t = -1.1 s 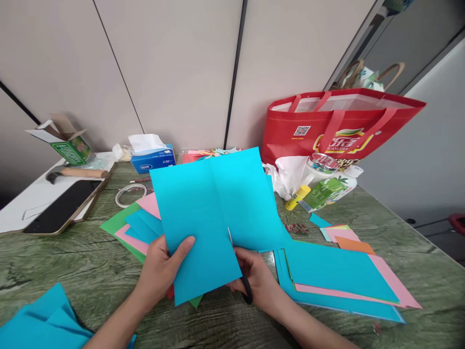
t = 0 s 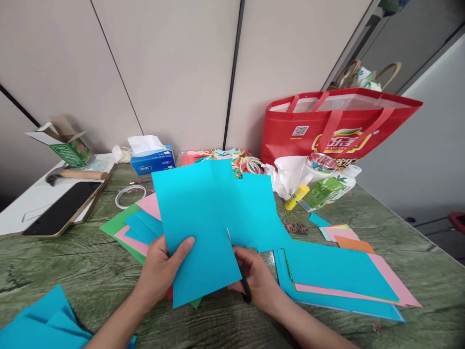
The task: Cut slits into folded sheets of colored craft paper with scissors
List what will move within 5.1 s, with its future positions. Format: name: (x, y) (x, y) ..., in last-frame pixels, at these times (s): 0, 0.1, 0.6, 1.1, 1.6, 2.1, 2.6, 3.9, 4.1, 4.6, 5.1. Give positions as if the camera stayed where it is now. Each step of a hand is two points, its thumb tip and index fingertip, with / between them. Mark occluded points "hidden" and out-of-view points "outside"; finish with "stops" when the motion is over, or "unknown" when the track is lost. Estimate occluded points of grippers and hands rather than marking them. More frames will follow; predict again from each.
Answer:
turquoise paper sheet: (218, 221) (220, 221) (223, 225) (222, 225) (222, 225) (222, 225) (222, 226) (221, 231) (224, 232) stops
left hand: (193, 238)/(193, 225) (193, 237)/(193, 226) (196, 241)/(197, 230) (195, 240)/(196, 226) (195, 241)/(196, 231) (195, 241)/(195, 225) (197, 239)/(195, 221) (203, 243)/(203, 232) stops
right hand: (220, 292)/(222, 270) (221, 294)/(220, 265) (227, 294)/(216, 259) (224, 300)/(214, 258) (226, 291)/(219, 263) (222, 291)/(220, 264) (226, 280)/(219, 268) (219, 284)/(216, 259) (220, 282)/(218, 257) (220, 282)/(221, 261) (222, 281)/(220, 261)

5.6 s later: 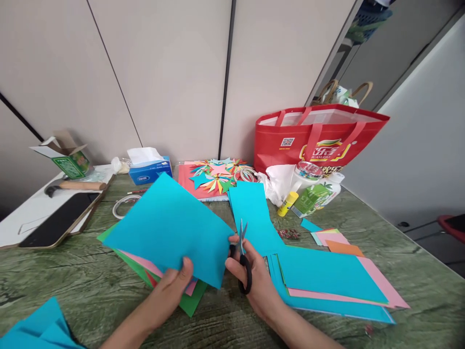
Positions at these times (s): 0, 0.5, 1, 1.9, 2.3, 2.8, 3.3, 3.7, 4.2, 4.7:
turquoise paper sheet: (173, 231) (172, 265) (172, 273) (215, 237) (214, 231) (211, 222) (181, 201) (179, 197) (194, 207) (196, 206)
black-handled scissors: (242, 257) (245, 252) (253, 242) (260, 239) (266, 234) (267, 231) (273, 229) (229, 269) (234, 274) (234, 275)
right hand: (228, 259)/(229, 243) (232, 255)/(227, 242) (241, 249)/(235, 231) (241, 239)/(243, 229) (248, 232)/(257, 234) (249, 232)/(257, 225) (254, 231)/(255, 219) (220, 288)/(216, 272) (221, 291)/(215, 267) (222, 290)/(216, 268)

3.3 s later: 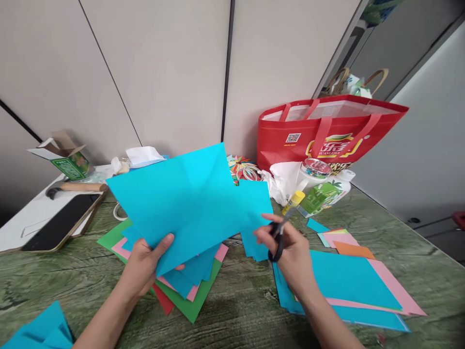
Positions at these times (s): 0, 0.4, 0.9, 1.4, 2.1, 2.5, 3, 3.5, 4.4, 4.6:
turquoise paper sheet: (182, 204) (179, 199) (195, 209) (196, 208) (197, 211) (198, 211) (197, 211) (196, 210) (198, 212) (205, 216)
black-handled scissors: (278, 234) (232, 276) (237, 281) (237, 282) (235, 280) stops
left hand: (178, 238)/(175, 218) (173, 234)/(166, 216) (184, 246)/(183, 237) (184, 244)/(181, 246) (180, 242)/(180, 228) (184, 244)/(183, 235) (182, 243)/(181, 228) (183, 244)/(180, 227) (184, 245)/(184, 232) (187, 248)/(190, 238)
right hand: (258, 236)/(259, 222) (222, 297)/(218, 278) (224, 300)/(218, 273) (225, 299)/(218, 274) (223, 294)/(218, 278) (222, 292)/(219, 281) (221, 292)/(219, 282) (218, 293)/(222, 285) (218, 291)/(221, 280) (218, 292)/(224, 278)

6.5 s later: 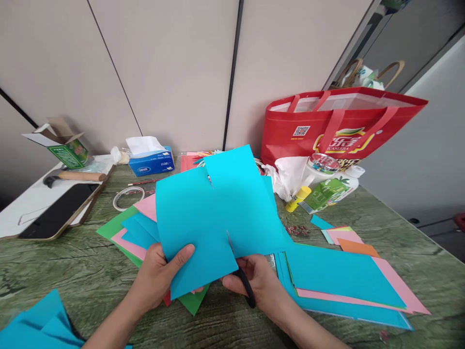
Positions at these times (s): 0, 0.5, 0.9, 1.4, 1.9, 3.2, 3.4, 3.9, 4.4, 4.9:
turquoise paper sheet: (214, 215) (214, 215) (214, 215) (212, 222) (212, 222) (207, 230) (218, 225) (189, 219) (179, 213) (182, 213)
black-handled scissors: (240, 271) (240, 269) (240, 268) (240, 268) (239, 268) (236, 299) (233, 297) (234, 285) (235, 273) (230, 285)
left hand: (198, 248)/(202, 249) (200, 248)/(203, 245) (200, 247)/(202, 247) (200, 247)/(200, 247) (197, 247)/(202, 245) (190, 245)/(189, 226) (189, 244)/(187, 221) (182, 233)/(174, 212) stops
right hand: (223, 287)/(215, 261) (225, 281)/(215, 260) (223, 282)/(232, 281) (225, 279)/(231, 281) (223, 279)/(233, 283) outside/(209, 262) (222, 338)/(213, 255) (234, 313)/(207, 254) (229, 290)/(210, 261) (221, 312)/(210, 245)

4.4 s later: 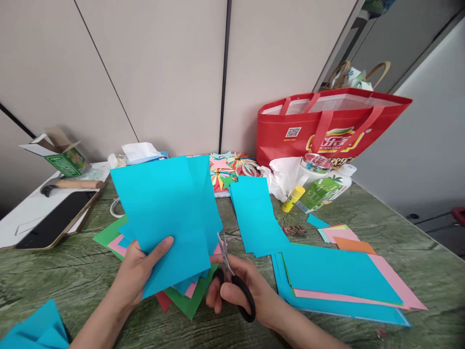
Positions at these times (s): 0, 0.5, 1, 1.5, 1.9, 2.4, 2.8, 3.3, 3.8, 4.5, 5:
turquoise paper sheet: (174, 218) (178, 217) (205, 228) (191, 229) (195, 229) (209, 235) (203, 238) (202, 237) (182, 222) (216, 242) (208, 237)
black-handled scissors: (230, 275) (225, 288) (231, 284) (231, 286) (230, 287) (235, 289) (235, 280) (235, 277) (234, 286) (280, 238) (270, 230)
left hand: (176, 235)/(168, 215) (176, 237)/(168, 217) (186, 241)/(177, 221) (180, 241)/(172, 218) (178, 244)/(168, 220) (185, 251)/(179, 224) (193, 251)/(184, 226) (193, 252)/(183, 227) (168, 239)/(157, 214) (183, 250)/(189, 227) (179, 240)/(184, 223)
right hand: (223, 293)/(206, 265) (215, 315)/(206, 248) (212, 296)/(212, 272) (213, 295)/(212, 267) (218, 289)/(216, 280) (213, 296)/(204, 265) (232, 265)/(208, 243) (222, 278)/(210, 243) (215, 291)/(212, 274) (271, 220)/(255, 222) (251, 231)/(257, 225)

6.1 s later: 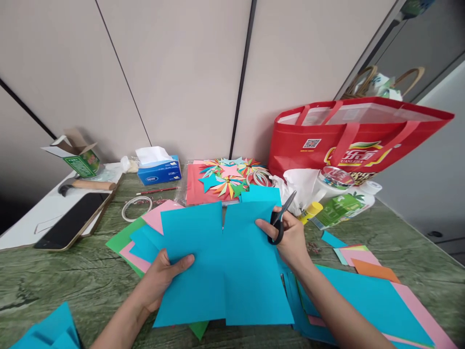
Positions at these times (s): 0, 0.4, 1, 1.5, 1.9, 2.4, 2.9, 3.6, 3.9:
turquoise paper sheet: (224, 262) (225, 264) (206, 233) (207, 234) (211, 238) (214, 240) (216, 241) stops
black-handled scissors: (280, 218) (277, 219) (240, 288) (235, 290) (235, 285) (237, 284) (238, 287) stops
left hand: (194, 252)/(191, 228) (193, 251)/(197, 236) (183, 240)/(176, 223) (183, 241)/(176, 225) (189, 247)/(180, 229) (190, 252)/(187, 234) (193, 253)/(190, 236) stops
right hand: (260, 222)/(271, 221) (259, 221)/(265, 214) (233, 295)/(218, 283) (226, 312)/(211, 291) (218, 303)/(210, 278) (222, 311)/(210, 267) (222, 304)/(210, 271) (219, 305)/(211, 279) (218, 293)/(210, 277)

